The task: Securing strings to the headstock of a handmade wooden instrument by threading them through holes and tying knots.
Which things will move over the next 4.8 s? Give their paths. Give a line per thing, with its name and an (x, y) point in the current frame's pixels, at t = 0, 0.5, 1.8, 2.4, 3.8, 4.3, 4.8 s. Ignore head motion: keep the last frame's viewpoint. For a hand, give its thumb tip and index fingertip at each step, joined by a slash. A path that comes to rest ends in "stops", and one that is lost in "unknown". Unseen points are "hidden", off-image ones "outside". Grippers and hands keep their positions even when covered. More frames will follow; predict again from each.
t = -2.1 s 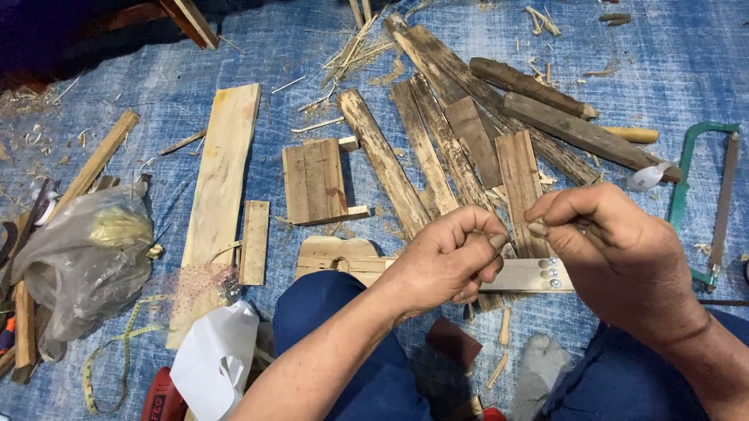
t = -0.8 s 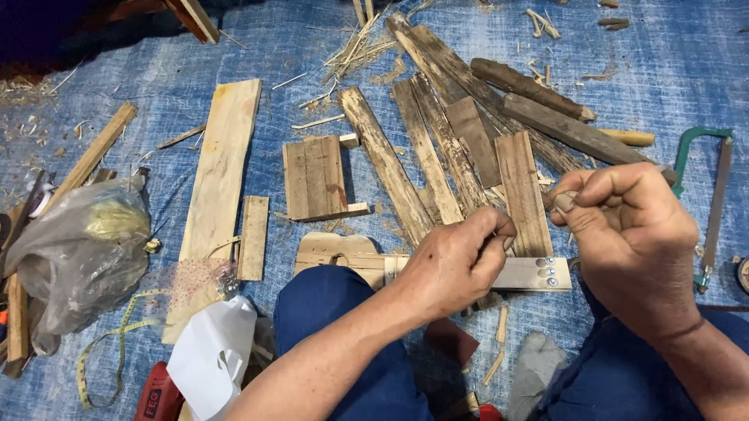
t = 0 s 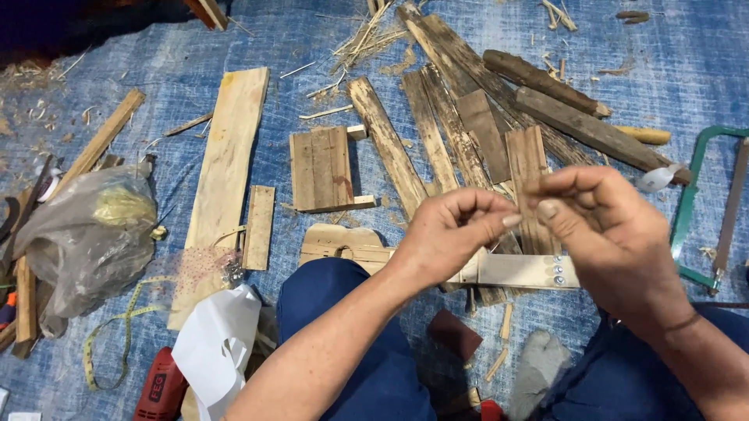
thin clear nylon string: (529, 212) (423, 179) (344, 251) (346, 251) (366, 242) (387, 241) (422, 253)
left hand: (510, 223)/(514, 217) (409, 177)/(409, 174) (323, 247)/(328, 249) (324, 248)/(327, 251) (330, 240)/(333, 237) (330, 244)/(331, 235) (280, 210)/(282, 196)
right hand: (546, 216)/(547, 187) (437, 191)/(423, 179) (358, 255)/(357, 254) (366, 252)/(366, 253) (398, 246)/(398, 246) (444, 242)/(442, 240) (509, 267)/(509, 262)

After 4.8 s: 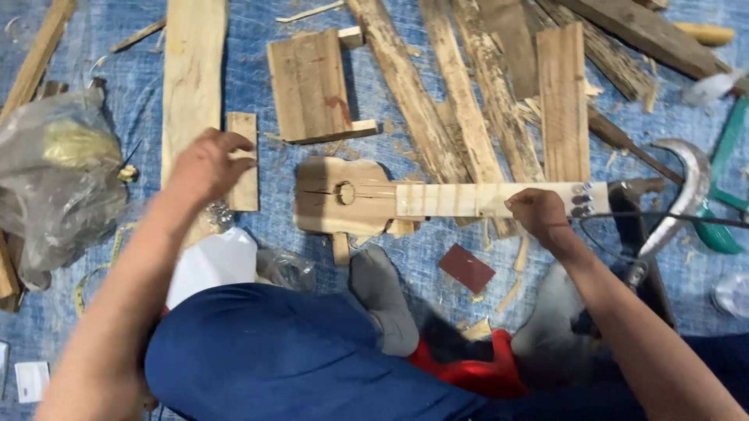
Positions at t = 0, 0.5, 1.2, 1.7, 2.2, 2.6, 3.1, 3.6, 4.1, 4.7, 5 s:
thin clear nylon string: (415, 198) (427, 210) (440, 214) stops
left hand: (248, 168)/(247, 150) (402, 186)/(409, 173) (508, 212)/(511, 206) (513, 214)/(511, 207) (514, 214)/(510, 210) (517, 211)/(511, 212) (516, 212)/(510, 211) (518, 210)/(514, 214) (523, 213)/(517, 213) (531, 213)/(528, 213) (530, 216)/(523, 212)
right hand: (511, 208)/(510, 203) (535, 216)/(532, 213) (571, 209)/(573, 204) (567, 211)/(570, 205) (568, 209)/(570, 206) (571, 216)/(570, 212) (573, 221)/(564, 220) (564, 221)/(559, 221) (574, 220)/(574, 217) (583, 219)/(581, 217) (582, 223)/(578, 223)

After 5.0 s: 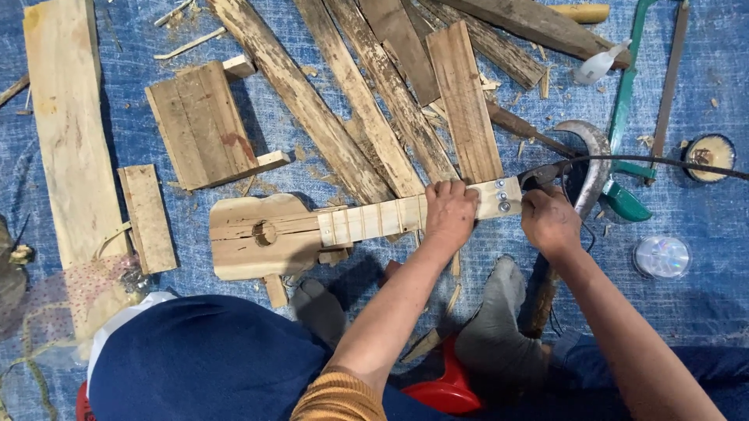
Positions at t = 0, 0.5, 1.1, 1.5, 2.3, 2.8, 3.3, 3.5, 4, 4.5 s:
right hand: (528, 201)/(525, 200) (514, 203)/(509, 201) (493, 204)/(494, 206) (504, 189)/(503, 188) (509, 185)/(513, 184) (512, 188)/(517, 188) (510, 188)/(513, 187) (504, 201)/(507, 200) (497, 222)/(499, 218) (489, 203)/(489, 201)

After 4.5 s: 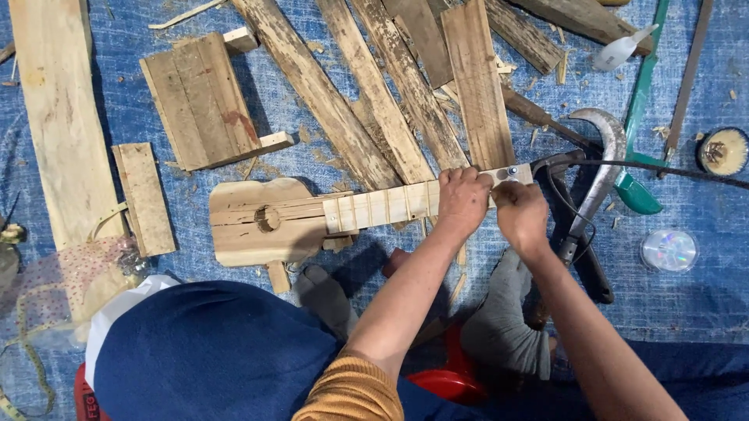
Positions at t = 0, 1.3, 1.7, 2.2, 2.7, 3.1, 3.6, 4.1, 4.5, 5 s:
right hand: (498, 193)/(497, 191) (536, 171)/(533, 170) (543, 172)/(544, 172) (541, 199)/(541, 198) (518, 198)/(517, 194) (496, 182)/(498, 180) (526, 170)/(525, 165) (529, 197)/(529, 194) (514, 189)/(517, 187) (512, 173)/(512, 173)

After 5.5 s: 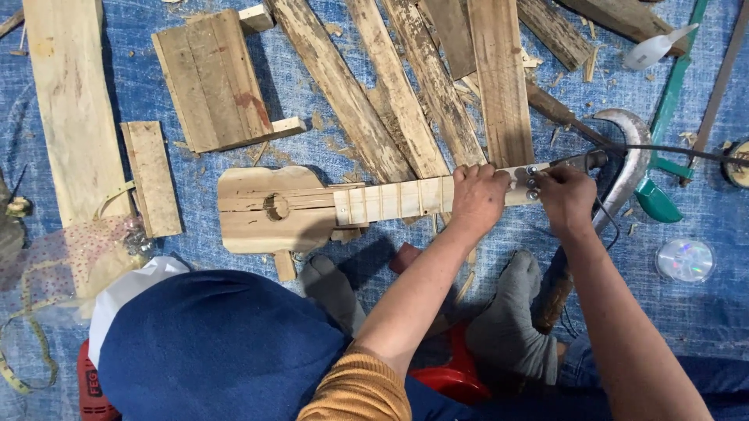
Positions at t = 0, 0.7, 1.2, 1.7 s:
right hand: (542, 175)/(541, 175) (547, 171)/(552, 173) (539, 198)/(544, 198) (532, 207)/(534, 207)

